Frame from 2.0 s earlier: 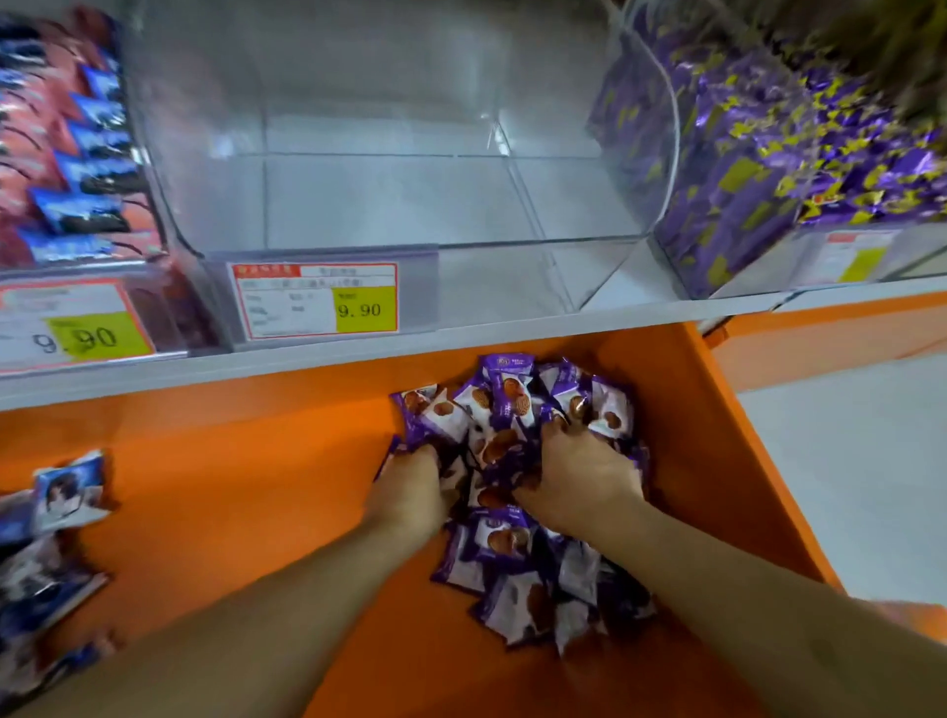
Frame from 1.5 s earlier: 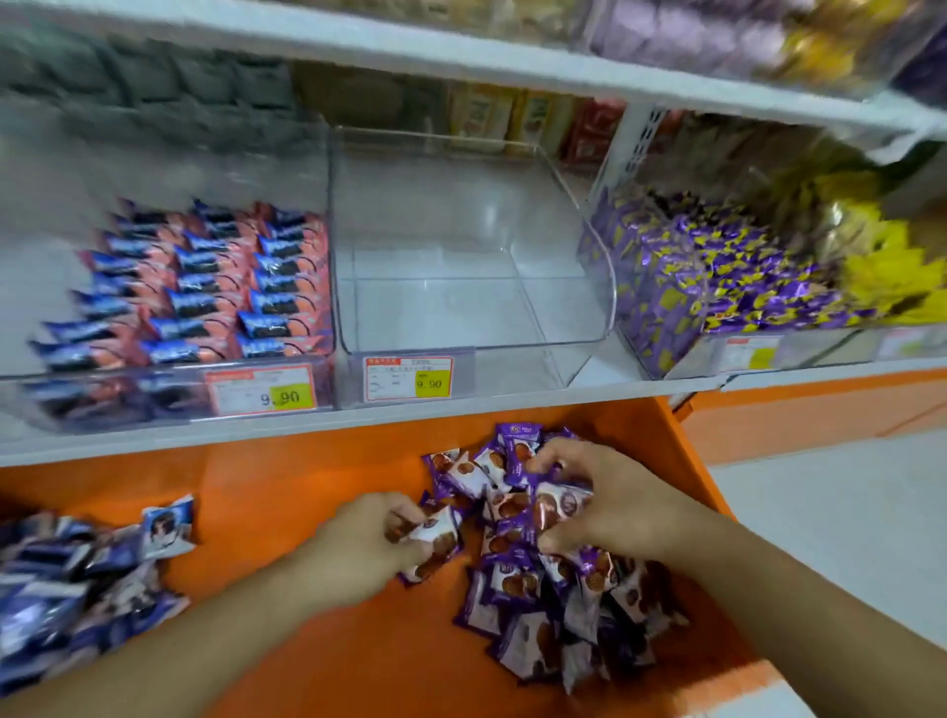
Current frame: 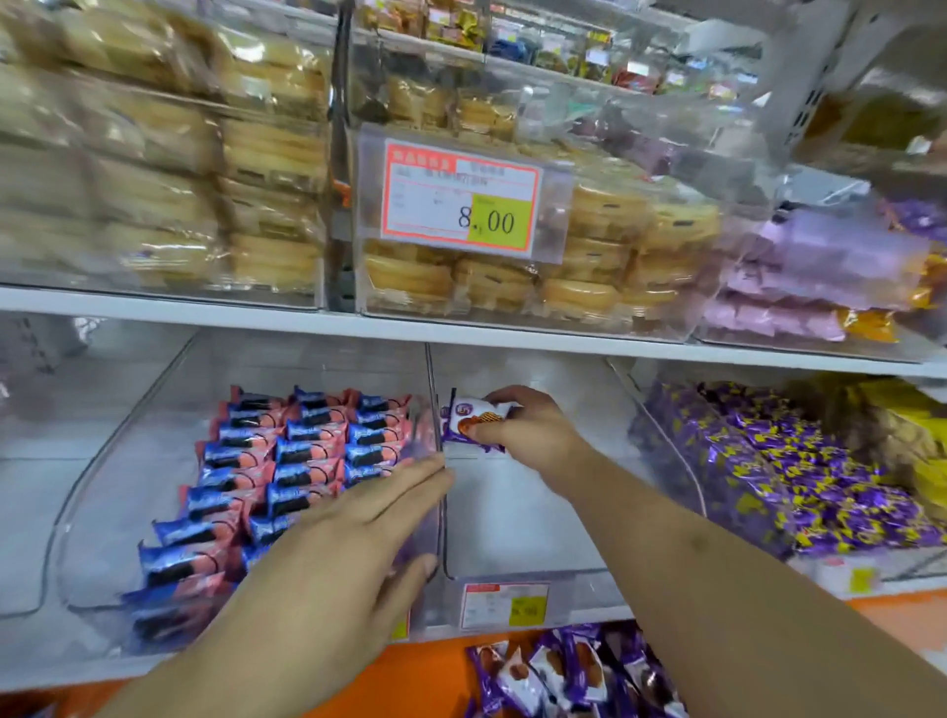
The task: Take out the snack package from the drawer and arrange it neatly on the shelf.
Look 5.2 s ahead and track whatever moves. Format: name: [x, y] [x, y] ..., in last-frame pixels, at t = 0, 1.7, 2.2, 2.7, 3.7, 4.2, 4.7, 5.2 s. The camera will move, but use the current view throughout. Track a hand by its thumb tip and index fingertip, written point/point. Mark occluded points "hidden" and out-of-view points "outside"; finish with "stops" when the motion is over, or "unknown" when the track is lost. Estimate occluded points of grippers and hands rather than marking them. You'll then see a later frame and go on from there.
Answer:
purple and white snack packet: [478, 422] [508, 417] stops
purple and white snack packet: hidden outside outside outside outside [264, 674] [394, 646] [434, 620]
purple and white snack packet: hidden hidden hidden [677, 696] [512, 687] [394, 637] [461, 639] [491, 618]
right hand: [466, 431]/[484, 407] [525, 428]/[554, 420] outside/[642, 707] outside/[672, 672] outside/[483, 623] [393, 655]/[418, 572] [446, 647]/[460, 579] [516, 651]/[516, 564]

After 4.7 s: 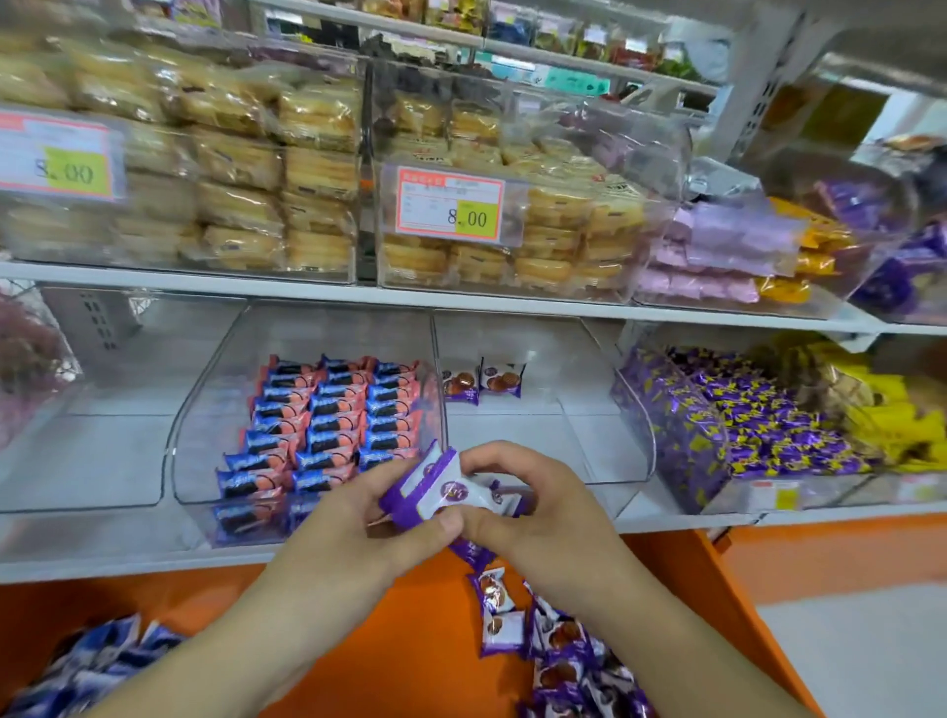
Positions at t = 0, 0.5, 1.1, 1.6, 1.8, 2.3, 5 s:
purple and white snack packet: [411, 489] [436, 481] [565, 386] [567, 371] [564, 374] [567, 375] [534, 381]
purple and white snack packet: [456, 503] [476, 493] [565, 413] [559, 390] [554, 390] [558, 387] [533, 400]
left hand: [457, 523]/[455, 475] [472, 523]/[449, 464] [570, 438]/[550, 397] [569, 401]/[548, 371] [553, 401]/[542, 378] [563, 386]/[547, 370] [365, 558]/[383, 524]
right hand: [445, 507]/[455, 469] [493, 511]/[494, 459] [617, 422]/[623, 371] [633, 443]/[632, 398] [635, 442]/[634, 395] [646, 443]/[648, 387] [383, 576]/[391, 463]

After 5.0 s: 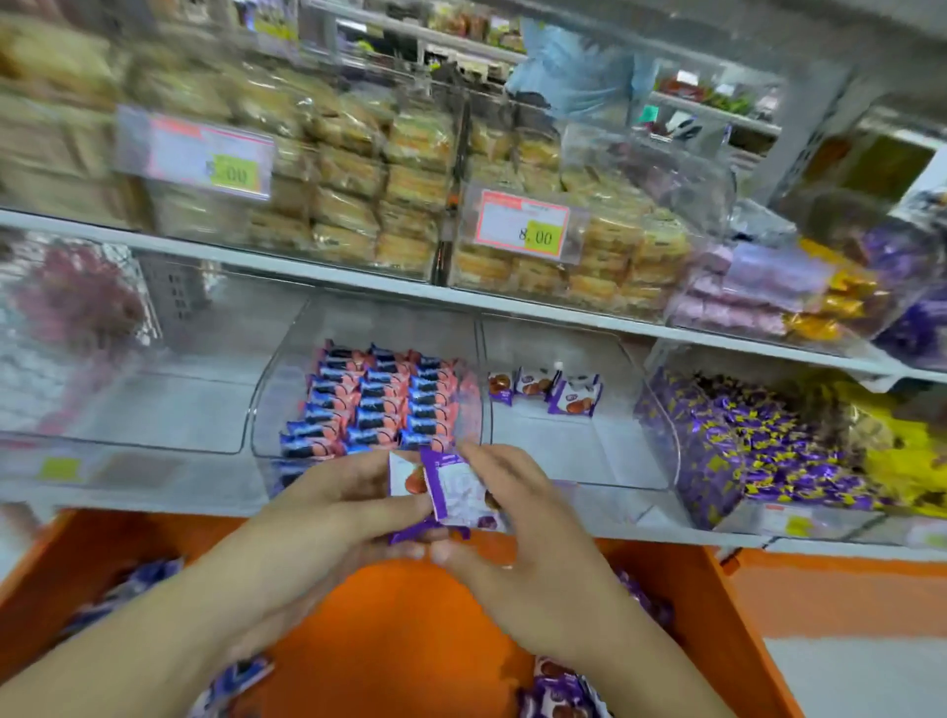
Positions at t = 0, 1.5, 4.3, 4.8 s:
purple and white snack packet: [413, 493] [450, 478] [501, 400] [503, 402]
purple and white snack packet: [462, 491] [502, 484] [504, 382] [503, 382]
left hand: [425, 511]/[438, 488] [455, 518]/[449, 455] [503, 446]/[513, 384] unknown
right hand: [440, 527]/[451, 436] [509, 485]/[487, 461] [508, 406]/[512, 372] [608, 590]/[597, 568]

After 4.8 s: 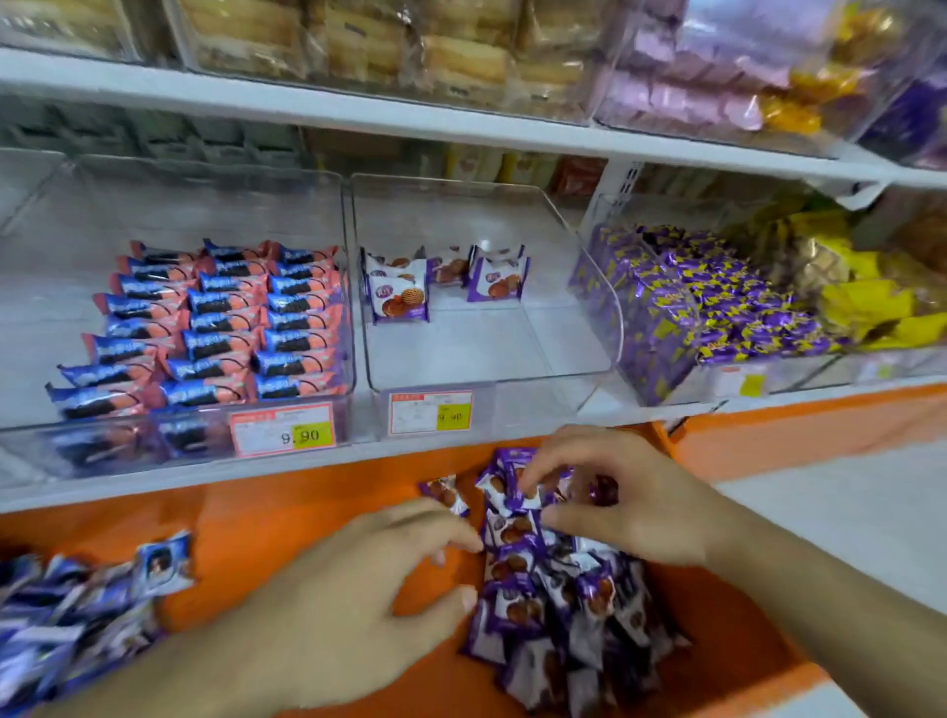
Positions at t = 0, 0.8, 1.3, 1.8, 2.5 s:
purple and white snack packet: [444, 496] [445, 527] [406, 582] [301, 460] [279, 399]
purple and white snack packet: hidden [580, 492] [541, 506] [357, 424] [342, 358]
right hand: [541, 507]/[526, 483] [580, 506]/[576, 485] [533, 524]/[537, 477] [382, 443]/[399, 390] [343, 388]/[362, 324]

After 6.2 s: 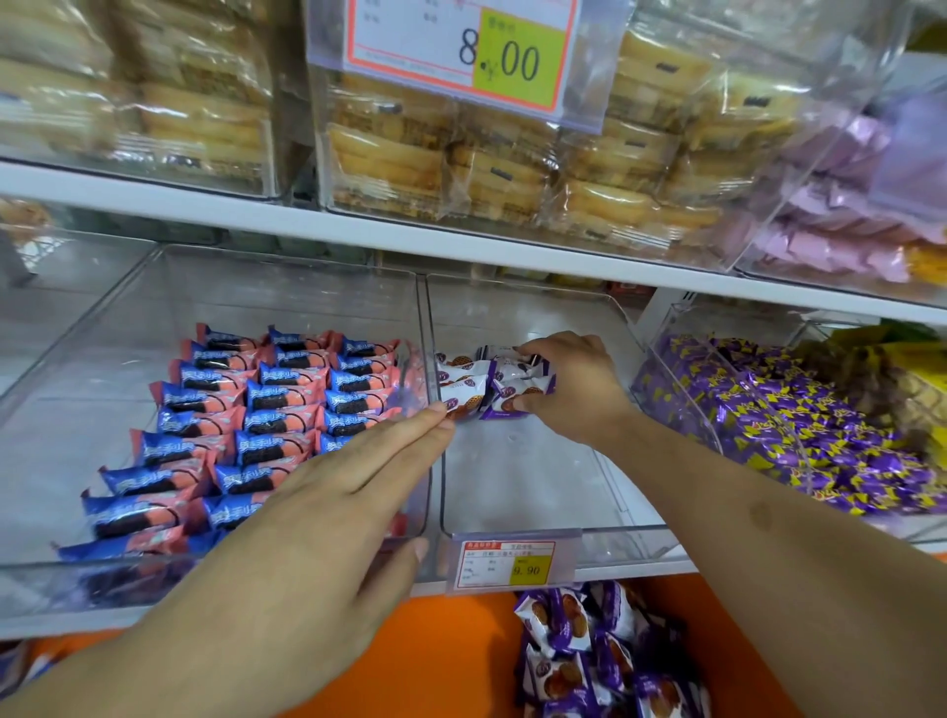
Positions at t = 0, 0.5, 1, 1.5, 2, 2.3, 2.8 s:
purple and white snack packet: hidden outside [569, 688] [547, 706] [483, 704] [369, 608] [309, 579]
purple and white snack packet: hidden hidden [645, 674] [632, 705] [557, 613] [489, 511] [399, 528]
right hand: [515, 399]/[523, 347] [633, 555]/[625, 490] [660, 712]/[636, 654] outside/[657, 696] outside/[599, 641] [508, 689]/[559, 595] [388, 605]/[377, 669]

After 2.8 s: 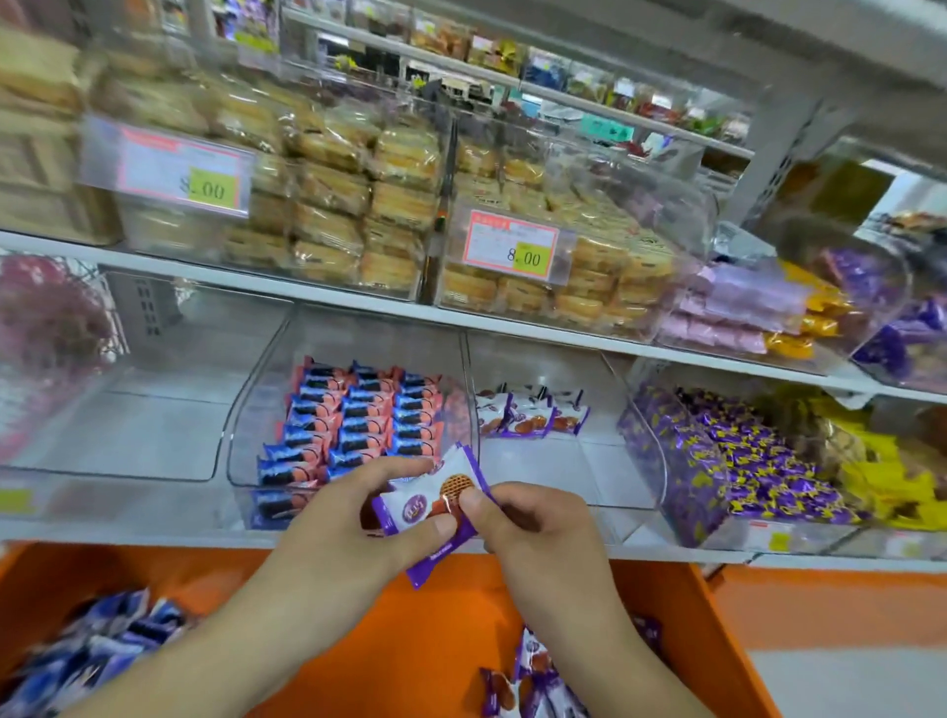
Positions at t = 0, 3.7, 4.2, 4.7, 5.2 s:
purple and white snack packet: [402, 506] [476, 412] [476, 412] hidden hidden
purple and white snack packet: [438, 509] [495, 447] stops
purple and white snack packet: [503, 693] [492, 702] [483, 695] [482, 576] [421, 486]
purple and white snack packet: hidden [606, 643] [607, 626] [560, 551] [457, 502]
left hand: [454, 519]/[439, 463] outside/[511, 682] [497, 699]/[500, 663] [488, 588]/[491, 545] [460, 512]/[438, 451]
right hand: [466, 486]/[458, 519] [595, 667]/[597, 616] [594, 649]/[593, 628] [552, 592]/[563, 537] [467, 519]/[481, 480]

